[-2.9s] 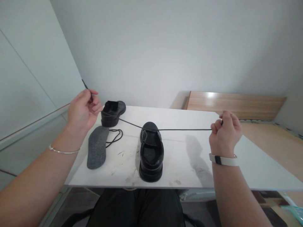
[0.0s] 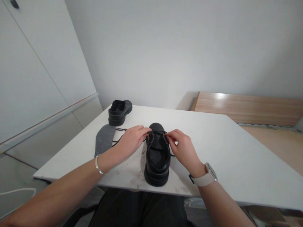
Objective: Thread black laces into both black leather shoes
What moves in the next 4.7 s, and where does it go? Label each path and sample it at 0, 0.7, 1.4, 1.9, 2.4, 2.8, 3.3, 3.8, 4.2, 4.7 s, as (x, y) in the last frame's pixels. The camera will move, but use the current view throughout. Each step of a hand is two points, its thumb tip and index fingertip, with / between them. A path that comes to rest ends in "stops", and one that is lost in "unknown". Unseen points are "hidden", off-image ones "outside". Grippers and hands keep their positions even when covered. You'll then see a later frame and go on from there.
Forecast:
black shoelace: (158, 132) (157, 131) (162, 128) (159, 111) (157, 130) (156, 132) stops
left hand: (147, 134)/(152, 132) (147, 136)/(152, 136) (164, 72)/(161, 74) (170, 81)/(168, 82) (144, 96)/(144, 99) (119, 111)/(118, 112) (150, 132)/(149, 134) (149, 135)/(150, 137) (150, 135)/(152, 136) (149, 138)/(152, 139)
right hand: (168, 137)/(165, 139) (168, 139)/(163, 138) (189, 67)/(186, 69) (166, 76)/(161, 77) (192, 92)/(191, 97) (214, 121)/(214, 121) (170, 137)/(167, 138) (169, 137)/(166, 139) (168, 138)/(163, 138) (167, 139)/(164, 142)

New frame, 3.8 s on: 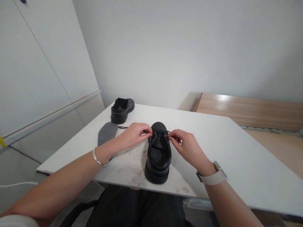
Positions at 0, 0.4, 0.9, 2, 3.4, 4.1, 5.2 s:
black leather shoe: (158, 153) (158, 153) (158, 155) (142, 155) (145, 157) stops
black shoelace: (160, 132) (160, 133) (160, 133) (144, 132) (149, 123) (147, 135) (145, 136)
left hand: (151, 134)/(152, 136) (152, 134)/(154, 135) (151, 137)/(154, 138) (139, 132)/(140, 135) (149, 108)/(150, 105) (132, 131)/(132, 128) (138, 139)/(138, 141)
right hand: (171, 137)/(168, 138) (170, 138)/(165, 138) (169, 139)/(166, 141) (149, 136)/(147, 138) (152, 106)/(152, 106) (163, 137)/(160, 138) (154, 142)/(150, 143)

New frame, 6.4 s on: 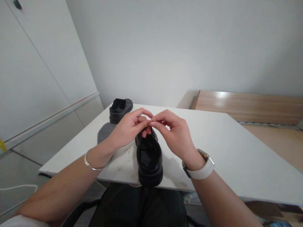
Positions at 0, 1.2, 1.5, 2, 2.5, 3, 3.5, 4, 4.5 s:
black shoelace: (148, 131) (145, 133) (145, 134) (143, 135) (146, 132) (149, 130) (145, 131) (147, 129) (145, 134)
left hand: (155, 120)/(153, 121) (143, 135)/(144, 135) (142, 136)/(143, 141) (142, 138)/(141, 140) (143, 134)/(146, 133) (140, 133)/(143, 129) (140, 124)/(140, 120) (148, 133)/(148, 133) (154, 137)/(153, 139)
right hand: (153, 120)/(152, 123) (148, 131)/(146, 133) (145, 134)/(142, 134) (145, 139)/(141, 137) (147, 128)/(144, 130) (159, 123)/(160, 122) (150, 129)/(148, 126) (150, 124)/(150, 122) (151, 128)/(148, 128)

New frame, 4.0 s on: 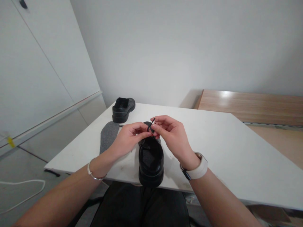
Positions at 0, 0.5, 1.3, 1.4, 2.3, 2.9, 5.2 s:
black leather shoe: (151, 155) (151, 155) (151, 155) (151, 155) (151, 155) (149, 155) (243, 138)
black shoelace: (150, 129) (149, 134) (149, 132) (150, 135) (151, 139) (239, 125) (239, 125)
left hand: (151, 133)/(151, 134) (157, 137)/(156, 140) (153, 135)/(152, 135) (152, 136)/(151, 134) (152, 135)/(153, 137) (148, 147)/(147, 127) unknown
right hand: (153, 125)/(153, 122) (154, 129)/(151, 128) (155, 137)/(152, 140) (156, 139)/(152, 143) (153, 135)/(152, 135) (149, 146)/(154, 134) unknown

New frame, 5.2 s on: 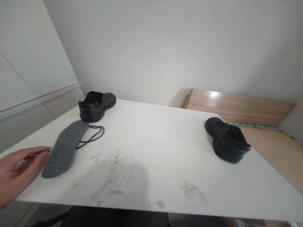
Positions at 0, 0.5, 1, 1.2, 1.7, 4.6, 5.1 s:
gray insole: (65, 148) (73, 147) (32, 153) (91, 164) (134, 150) hidden (120, 144)
black leather shoe: (96, 106) (96, 106) (96, 106) (96, 106) (92, 107) (126, 159) (128, 160)

